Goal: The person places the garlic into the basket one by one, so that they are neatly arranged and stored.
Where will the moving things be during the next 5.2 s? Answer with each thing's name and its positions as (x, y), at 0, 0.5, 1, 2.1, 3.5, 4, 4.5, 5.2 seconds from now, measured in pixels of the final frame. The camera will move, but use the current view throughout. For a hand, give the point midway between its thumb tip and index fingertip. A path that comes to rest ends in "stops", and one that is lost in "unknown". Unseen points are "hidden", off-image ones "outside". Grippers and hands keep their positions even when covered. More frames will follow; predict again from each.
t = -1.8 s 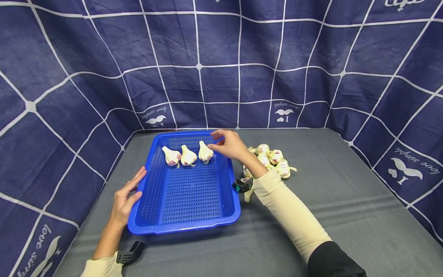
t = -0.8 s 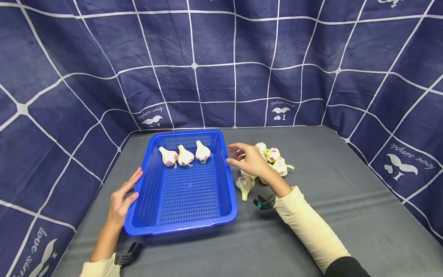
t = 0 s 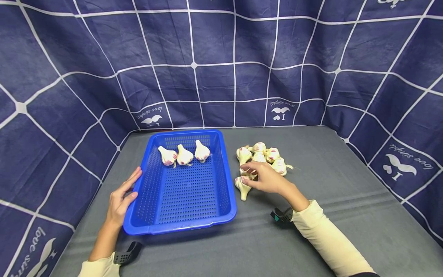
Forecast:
white garlic bulb: (243, 185) (244, 187) (246, 189) (246, 186) (255, 172) (255, 170) (254, 168) (234, 162)
right hand: (239, 176) (243, 184) (245, 191) (243, 188) (255, 173) (255, 174) (251, 169) (232, 162)

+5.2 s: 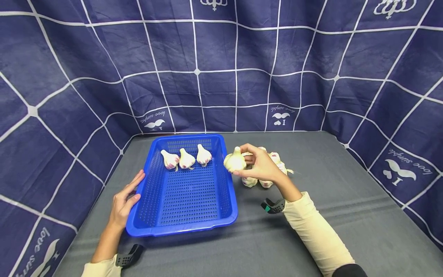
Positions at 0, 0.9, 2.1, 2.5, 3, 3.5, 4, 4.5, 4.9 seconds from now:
white garlic bulb: (235, 162) (201, 150) (168, 159) (168, 165) (168, 173) stops
right hand: (233, 165) (199, 151) (163, 162) (164, 169) (166, 180) (166, 175) (168, 161) (181, 151) (187, 158)

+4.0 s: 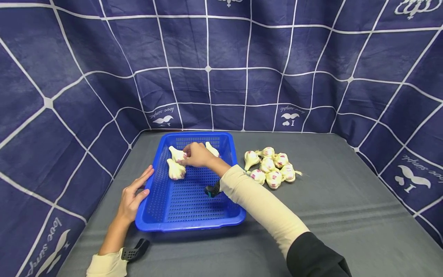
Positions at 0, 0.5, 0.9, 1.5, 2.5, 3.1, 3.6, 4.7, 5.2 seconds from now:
white garlic bulb: (258, 177) (258, 177) (258, 177) (258, 177) (258, 177) (258, 177) (258, 177) (261, 171) (262, 165)
right hand: (177, 158) (190, 148) (197, 156) (216, 161) (248, 164) (253, 169) (252, 174) (255, 168) (257, 165)

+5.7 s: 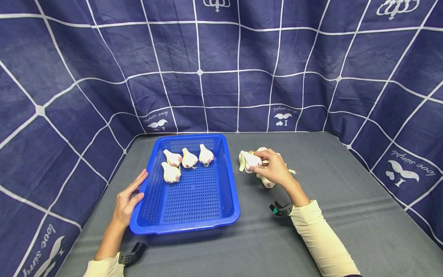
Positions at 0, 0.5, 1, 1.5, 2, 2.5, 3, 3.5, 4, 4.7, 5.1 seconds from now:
white garlic bulb: (253, 161) (251, 157) (244, 154) (236, 153) (225, 153) (212, 152) (202, 149) (188, 151) (186, 162) (187, 172) (187, 173)
right hand: (250, 163) (248, 160) (243, 157) (234, 155) (223, 154) (209, 154) (198, 150) (182, 152) (182, 165) (185, 175) (186, 177)

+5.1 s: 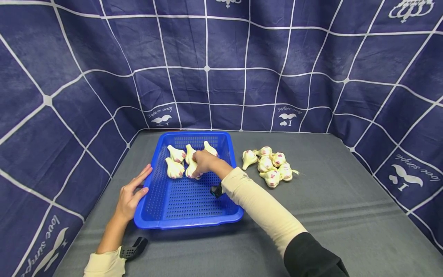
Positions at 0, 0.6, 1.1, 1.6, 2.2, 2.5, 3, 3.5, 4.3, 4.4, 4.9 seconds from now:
right hand: (190, 174) (189, 169) (192, 164) (196, 157) (205, 151) (212, 154) (229, 160) (246, 163) (267, 170) (268, 171) (271, 175)

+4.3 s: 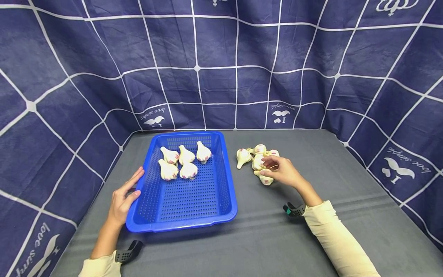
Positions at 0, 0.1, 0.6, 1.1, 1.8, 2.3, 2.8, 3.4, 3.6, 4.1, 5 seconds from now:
white garlic bulb: (266, 178) (266, 178) (266, 176) (266, 175) (266, 175) (265, 175) (263, 171) (257, 164) (254, 161) (249, 160) (240, 156)
right hand: (260, 168) (262, 169) (264, 173) (264, 178) (263, 179) (263, 178) (263, 175) (257, 167) (253, 165) (247, 163) (239, 160)

